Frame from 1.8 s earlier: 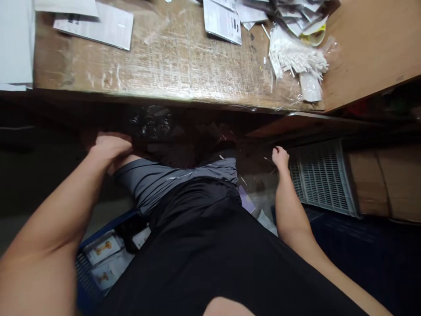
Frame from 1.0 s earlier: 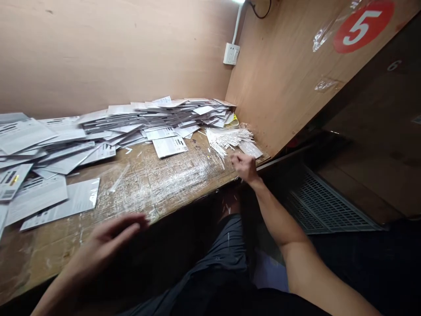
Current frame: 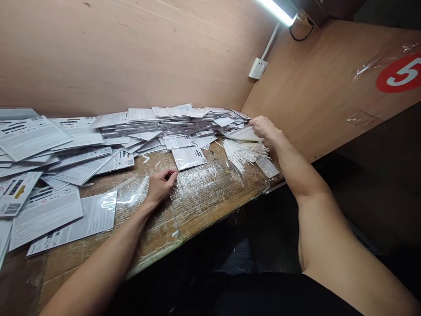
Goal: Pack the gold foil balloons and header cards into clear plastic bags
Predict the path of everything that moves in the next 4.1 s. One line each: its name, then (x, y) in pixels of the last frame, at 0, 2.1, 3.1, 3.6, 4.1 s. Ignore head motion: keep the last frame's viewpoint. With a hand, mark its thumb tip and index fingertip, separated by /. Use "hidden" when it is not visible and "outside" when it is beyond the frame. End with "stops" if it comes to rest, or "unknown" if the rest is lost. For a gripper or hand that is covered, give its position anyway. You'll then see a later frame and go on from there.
stack of clear plastic bags: hidden (193, 196) (193, 203) (193, 201) (182, 207)
right hand: (251, 126)/(251, 131) (194, 205)/(196, 199) (210, 228)/(203, 213) (199, 211)/(202, 190) (190, 210)/(196, 189)

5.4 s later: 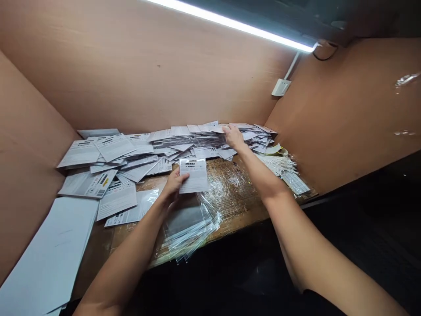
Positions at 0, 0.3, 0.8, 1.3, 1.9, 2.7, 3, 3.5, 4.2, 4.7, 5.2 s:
stack of carded gold balloons: (193, 176) (184, 172) (186, 174) (192, 175) (194, 179) (205, 172) (232, 171) (225, 196) stops
bunch of carded gold balloons: hidden hidden hidden hidden hidden hidden hidden (181, 135) (162, 136) (172, 183) (194, 172)
left hand: (192, 173)/(191, 169) (178, 164)/(181, 166) (184, 169)/(180, 165) (185, 172)/(190, 173) (182, 167)/(184, 167) (197, 178)/(197, 167) (193, 174)/(183, 159) (194, 175)/(192, 173) (183, 167)/(182, 170) (164, 166)/(179, 168) (188, 171)/(189, 169)
right hand: (226, 134)/(224, 129) (201, 169)/(194, 165) (207, 125)/(209, 125) (207, 173)/(199, 172) (210, 173)/(211, 170) (211, 174)/(212, 168) (233, 178)/(232, 168) (226, 167)/(227, 162) (180, 131)/(179, 128) (197, 172)/(190, 174) (203, 146)/(206, 145)

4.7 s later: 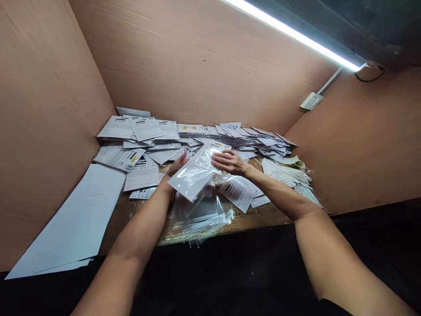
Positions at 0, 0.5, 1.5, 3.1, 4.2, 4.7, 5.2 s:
stack of carded gold balloons: (241, 192) (241, 192) (241, 192) hidden (214, 203) (263, 193) (263, 194)
bunch of carded gold balloons: (199, 170) (220, 164) (229, 158) (250, 205) (173, 212) hidden hidden
left hand: (191, 153)/(201, 159) (210, 163)/(210, 162) (211, 163)/(208, 158) (236, 198)/(232, 190) (161, 206)/(151, 202) (271, 196)/(253, 177) (270, 204)/(259, 188)
right hand: (218, 166)/(210, 166) (229, 143)/(230, 142) (247, 157)/(247, 152) unknown

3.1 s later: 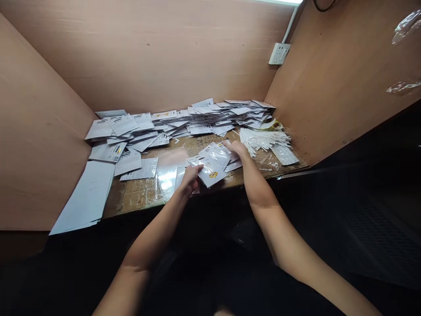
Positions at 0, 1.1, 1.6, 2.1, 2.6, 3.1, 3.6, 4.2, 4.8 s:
stack of carded gold balloons: hidden (188, 173) (216, 154) (227, 158) (223, 151) (232, 167) (238, 173) (227, 202) (226, 207)
bunch of carded gold balloons: (209, 167) (142, 180) hidden hidden hidden hidden hidden hidden hidden
single clear plastic bag: hidden hidden hidden hidden hidden hidden hidden (173, 175) (184, 171)
left hand: (204, 165)/(202, 160) (133, 179)/(128, 178) (214, 153)/(205, 143) (231, 164)/(224, 153) (223, 151)/(220, 151) (231, 170)/(223, 159) (237, 173)/(231, 169) (157, 179)/(156, 184) (179, 172)/(175, 172)

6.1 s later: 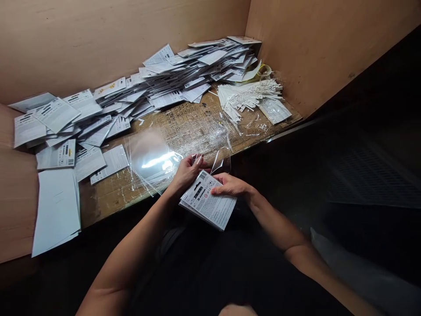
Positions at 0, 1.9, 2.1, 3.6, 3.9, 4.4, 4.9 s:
stack of carded gold balloons: (209, 199) (195, 146) (202, 131) (206, 136) (204, 131) (212, 140) (212, 141)
single clear plastic bag: (212, 158) (194, 144) (202, 131) (206, 138) (204, 133) (215, 141) (216, 148)
left hand: (207, 155)/(204, 156) (165, 129)/(172, 124) (179, 120)/(186, 115) (196, 141)/(195, 139) (201, 144)/(200, 139) (209, 132)/(211, 122) (218, 139)/(215, 125)
right hand: (212, 194)/(207, 189) (192, 148)/(204, 134) unknown

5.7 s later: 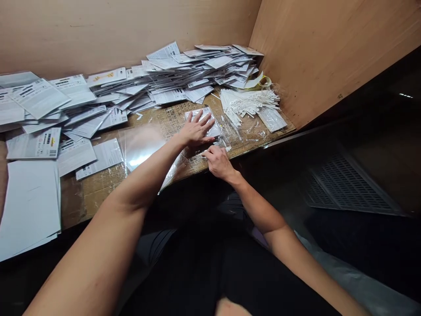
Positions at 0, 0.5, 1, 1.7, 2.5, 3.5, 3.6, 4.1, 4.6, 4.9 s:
stack of carded gold balloons: (203, 126) (203, 126) (213, 148) (212, 146) (217, 149) (6, 207) stops
single clear plastic bag: (205, 134) (204, 131) (215, 156) (212, 147) (217, 149) (8, 207) stops
bunch of carded gold balloons: hidden hidden hidden hidden hidden (146, 54) (146, 54) (139, 58) (103, 72) (120, 127)
left hand: (215, 139)/(215, 120) (213, 139)/(215, 120) (216, 166)/(223, 144) (200, 153)/(200, 163) (204, 148)/(203, 147) (92, 129)/(97, 127) (105, 113)/(116, 116) (125, 119)/(134, 123) (88, 106)/(122, 117) (123, 122)/(132, 116)
right hand: (208, 157)/(202, 157) (199, 155)/(198, 157) (253, 186)/(253, 191) (231, 150)/(227, 159) (219, 145)/(216, 150) (180, 121)/(186, 130) (174, 96)/(178, 103) (151, 61)/(154, 57) (135, 77)/(134, 79) (150, 114)/(144, 107)

